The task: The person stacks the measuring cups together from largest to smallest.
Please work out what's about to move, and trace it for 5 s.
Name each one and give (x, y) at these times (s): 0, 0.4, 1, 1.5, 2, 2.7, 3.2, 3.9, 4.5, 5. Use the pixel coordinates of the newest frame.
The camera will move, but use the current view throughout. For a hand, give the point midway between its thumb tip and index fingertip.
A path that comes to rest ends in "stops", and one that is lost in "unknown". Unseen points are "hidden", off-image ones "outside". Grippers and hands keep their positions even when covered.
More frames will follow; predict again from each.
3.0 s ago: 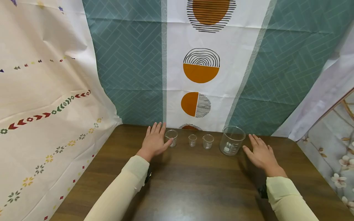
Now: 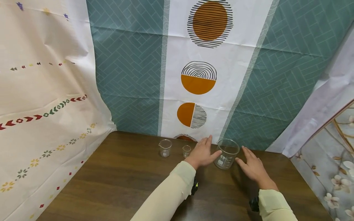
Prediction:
large clear glass beaker: (226, 154) (226, 154) (226, 154) (226, 154) (226, 154) (226, 156) (220, 159) (209, 161) (200, 163) (192, 164)
left hand: (215, 144) (221, 143) (220, 142) (222, 147) (221, 152) (222, 153) (217, 155) (205, 157) (195, 160) (187, 162)
right hand: (238, 153) (238, 153) (234, 152) (232, 154) (230, 154) (229, 156) (224, 159) (213, 160) (204, 162) (197, 164)

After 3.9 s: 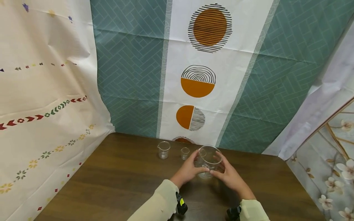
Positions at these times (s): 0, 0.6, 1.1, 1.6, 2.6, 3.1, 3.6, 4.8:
large clear glass beaker: (208, 162) (199, 164) (192, 166) (183, 169) (164, 173) (156, 174) stops
left hand: (204, 159) (194, 161) (187, 163) (176, 166) (159, 170) (150, 171) (149, 170) (155, 169)
right hand: (212, 161) (203, 163) (196, 165) (186, 167) (169, 171) (159, 172) stops

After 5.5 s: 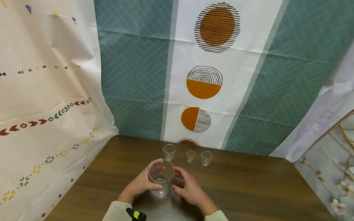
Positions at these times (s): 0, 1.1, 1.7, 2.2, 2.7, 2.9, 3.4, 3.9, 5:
right hand: (170, 177) (173, 157) (172, 151) (168, 148) (166, 147) (166, 147) (166, 149) (166, 148) (170, 146)

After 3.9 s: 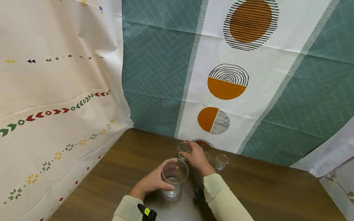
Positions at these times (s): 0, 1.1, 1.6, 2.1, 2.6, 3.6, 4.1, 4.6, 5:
medium clear glass beaker: (184, 150) (190, 150) (191, 151) (190, 150) (185, 153) (176, 169) (174, 173) (173, 174) (174, 176)
right hand: (181, 148) (186, 146) (187, 147) (185, 146) (179, 150) (170, 169) (169, 172) stops

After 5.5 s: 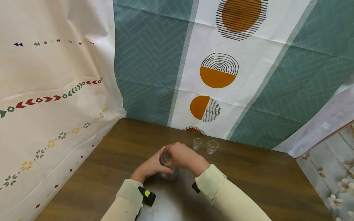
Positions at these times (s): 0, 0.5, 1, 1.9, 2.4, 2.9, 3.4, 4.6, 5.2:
right hand: (164, 161) (164, 162) (164, 162) (164, 162) (164, 162) (164, 162) (164, 164) (168, 163) (172, 161)

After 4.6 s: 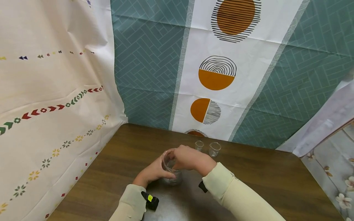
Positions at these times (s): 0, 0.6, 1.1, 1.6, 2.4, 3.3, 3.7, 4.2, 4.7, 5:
right hand: (170, 166) (174, 164) (176, 162) (187, 156) (202, 148) (211, 147) stops

